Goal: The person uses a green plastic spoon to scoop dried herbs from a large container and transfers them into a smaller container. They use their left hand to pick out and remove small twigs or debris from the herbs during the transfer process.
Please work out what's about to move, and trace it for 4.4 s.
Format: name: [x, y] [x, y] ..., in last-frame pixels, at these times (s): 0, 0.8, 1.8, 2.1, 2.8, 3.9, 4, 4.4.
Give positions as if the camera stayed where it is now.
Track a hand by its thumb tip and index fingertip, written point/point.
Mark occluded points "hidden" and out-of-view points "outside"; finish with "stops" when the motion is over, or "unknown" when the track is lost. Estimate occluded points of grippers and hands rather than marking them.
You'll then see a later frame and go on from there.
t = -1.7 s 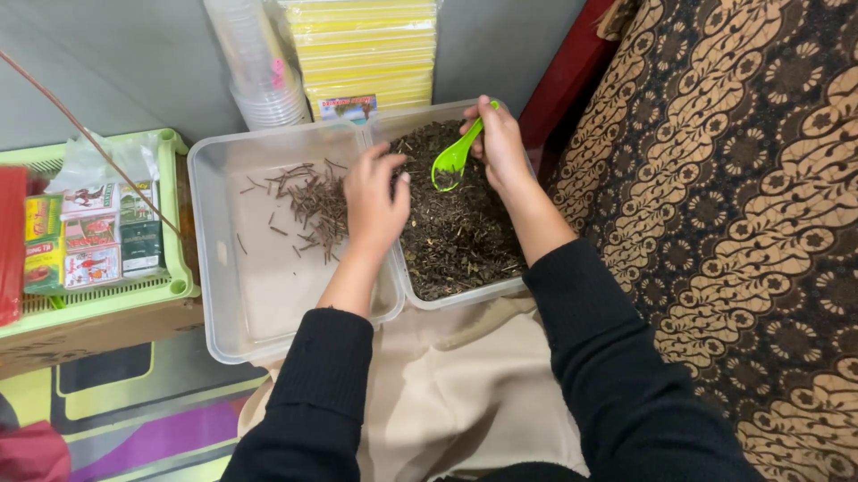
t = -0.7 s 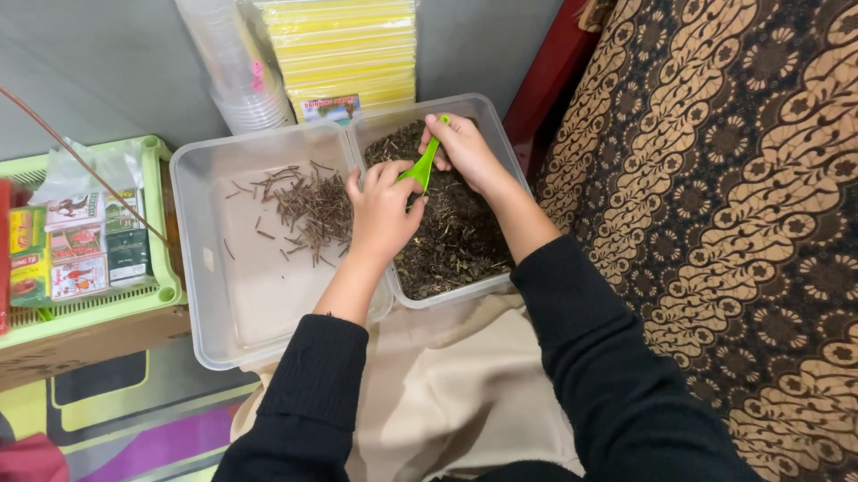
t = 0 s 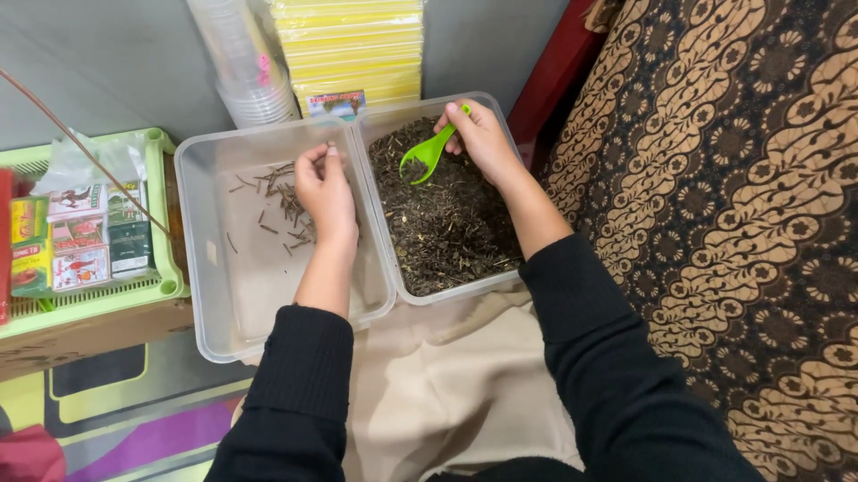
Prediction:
green plastic spoon: [434, 145] [441, 152] [439, 153] [440, 154] [441, 153] [397, 128] [391, 129] [388, 146]
left hand: [332, 153]/[327, 149] [419, 195]/[420, 184] [419, 194]/[416, 192] [421, 198]/[418, 184] [414, 199]/[415, 192] [376, 178]/[354, 148] [376, 179]/[356, 149] [374, 180]/[362, 153]
right hand: [447, 103]/[439, 122] [453, 100]/[446, 125] [450, 101]/[443, 127] [451, 101]/[444, 126] [454, 101]/[446, 125] [403, 146]/[393, 130] [398, 150]/[386, 132] [396, 158]/[388, 148]

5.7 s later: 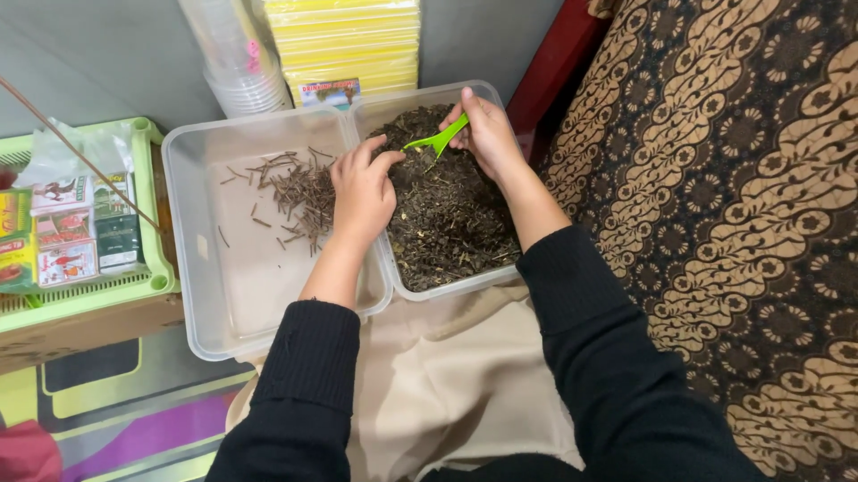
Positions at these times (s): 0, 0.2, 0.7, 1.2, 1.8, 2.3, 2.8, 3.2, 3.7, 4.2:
green plastic spoon: [441, 139] [440, 140] [438, 142] [438, 142] [436, 141] [425, 131] [427, 123] [426, 129] [427, 145] [427, 147]
left hand: [383, 179]/[402, 159] [386, 180]/[398, 158] [398, 188]/[394, 171] [401, 182]/[396, 175] [397, 164]/[393, 163] [400, 164]/[395, 161] [385, 159]/[391, 149] [341, 149]/[333, 139] [402, 176]/[404, 166] [403, 176]/[400, 176]
right hand: [465, 86]/[449, 116] [463, 87]/[447, 117] [462, 87]/[446, 118] [460, 86]/[445, 119] [456, 91]/[442, 119] [435, 120]/[434, 114] [445, 108]/[433, 102] [448, 104]/[436, 103] [440, 109]/[430, 119] [436, 113]/[427, 123]

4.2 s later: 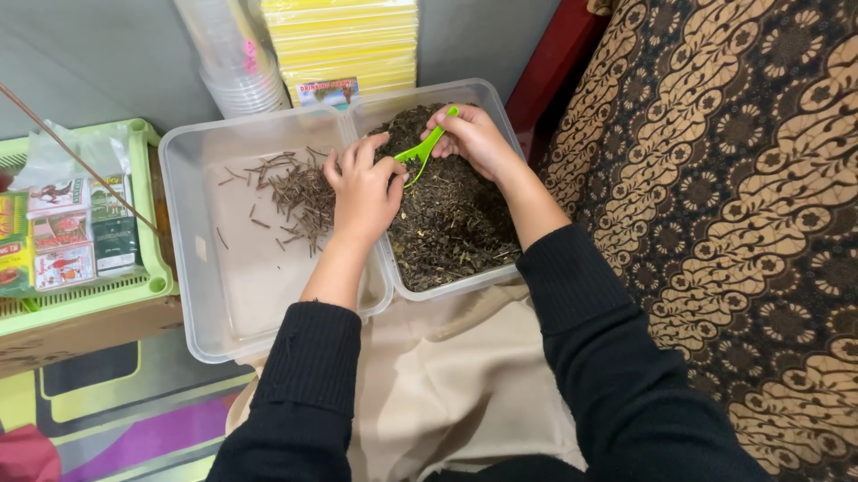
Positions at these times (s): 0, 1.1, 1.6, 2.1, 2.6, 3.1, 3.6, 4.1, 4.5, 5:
green plastic spoon: [425, 147] [447, 89] [427, 101] [425, 132] [443, 133] [441, 137] [439, 143] [433, 140] [422, 126] [427, 105]
left hand: [402, 177]/[399, 177] [321, 152]/[315, 150] [328, 151]/[312, 154] [384, 151]/[379, 135] [396, 159]/[400, 142] [393, 158]/[399, 140] [397, 164]/[403, 160] [344, 146]/[350, 144] [338, 158]/[314, 148] [367, 152]/[364, 130]
right hand: [434, 114]/[426, 123] [463, 87]/[453, 77] [438, 110]/[426, 102] [435, 123]/[426, 119] [451, 107]/[444, 110] [447, 113]/[440, 114] [445, 121]/[436, 123] [446, 122]/[436, 123] [445, 119]/[434, 119] [454, 95]/[438, 92]

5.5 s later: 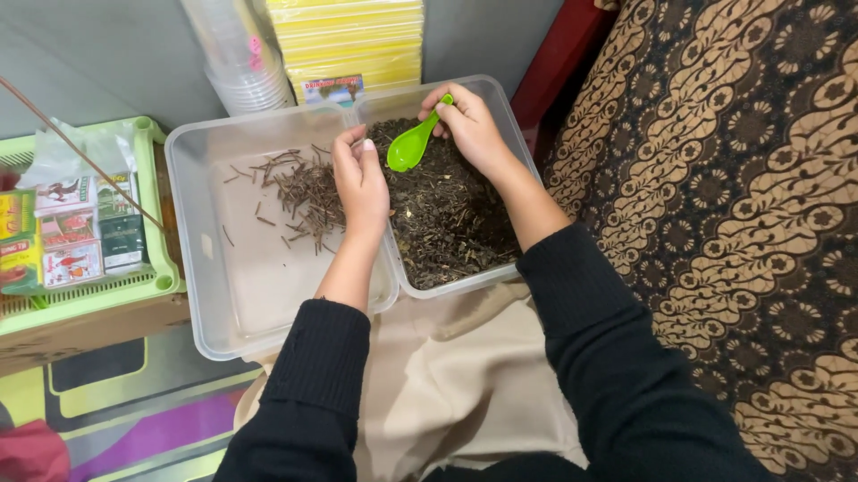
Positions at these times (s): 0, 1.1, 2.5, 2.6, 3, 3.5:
green plastic spoon: [421, 133] [421, 127] [439, 134] [439, 134] [443, 130] [443, 128]
left hand: [366, 146]/[363, 131] [362, 141]/[369, 132] [405, 163]/[399, 146] [404, 162]/[399, 148] [402, 158]/[399, 144] [398, 170]/[406, 158]
right hand: [438, 104]/[425, 108] [438, 104]/[424, 109] [463, 87]/[451, 94] [463, 87]/[451, 94] [466, 84]/[454, 92] [469, 82]/[454, 89]

